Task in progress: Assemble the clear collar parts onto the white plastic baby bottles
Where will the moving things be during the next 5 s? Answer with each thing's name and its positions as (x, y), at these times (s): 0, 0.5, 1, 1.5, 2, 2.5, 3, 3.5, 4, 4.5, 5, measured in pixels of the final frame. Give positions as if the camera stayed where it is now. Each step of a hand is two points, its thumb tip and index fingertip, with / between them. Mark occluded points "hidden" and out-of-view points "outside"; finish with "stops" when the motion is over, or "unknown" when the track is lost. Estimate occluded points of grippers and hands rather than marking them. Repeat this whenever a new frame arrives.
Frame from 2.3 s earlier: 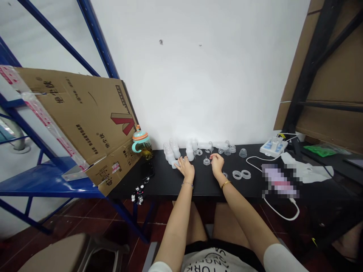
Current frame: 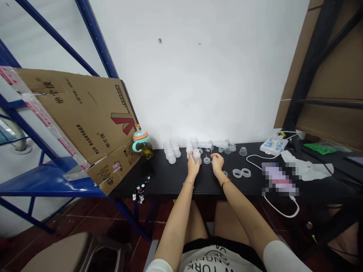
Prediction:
right hand: (214, 157)/(210, 156) (205, 159)/(205, 156) (204, 159)/(205, 158) (203, 157)/(204, 157) (205, 153)/(206, 154) (208, 152)/(208, 152) (209, 150)/(209, 152) (208, 150)/(208, 152) (207, 151)/(208, 153) (210, 150)/(209, 152) (210, 151)/(211, 152)

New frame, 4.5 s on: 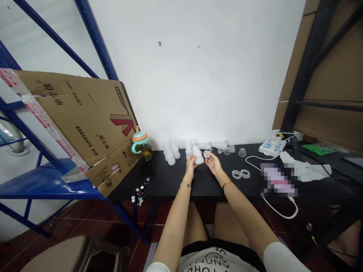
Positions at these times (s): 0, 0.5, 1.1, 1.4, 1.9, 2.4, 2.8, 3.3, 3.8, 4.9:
left hand: (197, 156)/(197, 155) (195, 156)/(196, 154) (196, 156)/(196, 155) (194, 156)/(195, 155) (194, 156)/(195, 155) (199, 157)/(197, 154) (199, 158)/(193, 153) (199, 160)/(194, 153) (199, 162)/(195, 155) (202, 165)/(199, 156)

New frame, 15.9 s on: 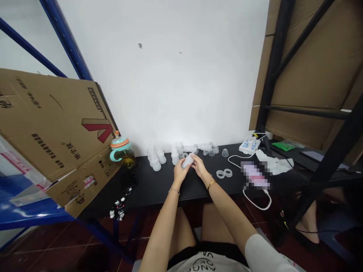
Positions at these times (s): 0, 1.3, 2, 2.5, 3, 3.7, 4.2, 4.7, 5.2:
clear bottle collar with nipple: (192, 156) (192, 157) (191, 158) (193, 155) (192, 157) (192, 156) (192, 156) (192, 156) (185, 153)

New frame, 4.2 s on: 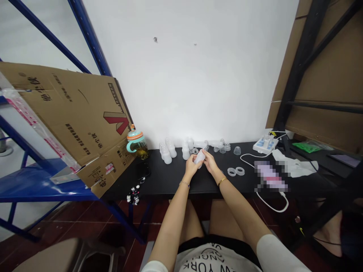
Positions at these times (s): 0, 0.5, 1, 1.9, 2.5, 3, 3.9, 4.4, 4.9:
clear bottle collar with nipple: (203, 152) (203, 152) (195, 148) (196, 148) (194, 149) stops
left hand: (202, 161)/(199, 157) (202, 161)/(200, 158) (197, 155)/(196, 154) (198, 155)/(196, 153) (199, 157)/(195, 154) (199, 159)/(195, 155) (199, 161)/(194, 155) (197, 160)/(192, 156) (198, 159)/(191, 154)
right hand: (202, 150)/(201, 151) (202, 151)/(201, 151) (201, 151)/(199, 152) (200, 153)/(199, 151) (200, 154)/(198, 151) (200, 153)/(199, 152) (201, 154)/(200, 151) (209, 152)/(208, 152) (208, 145)/(207, 143)

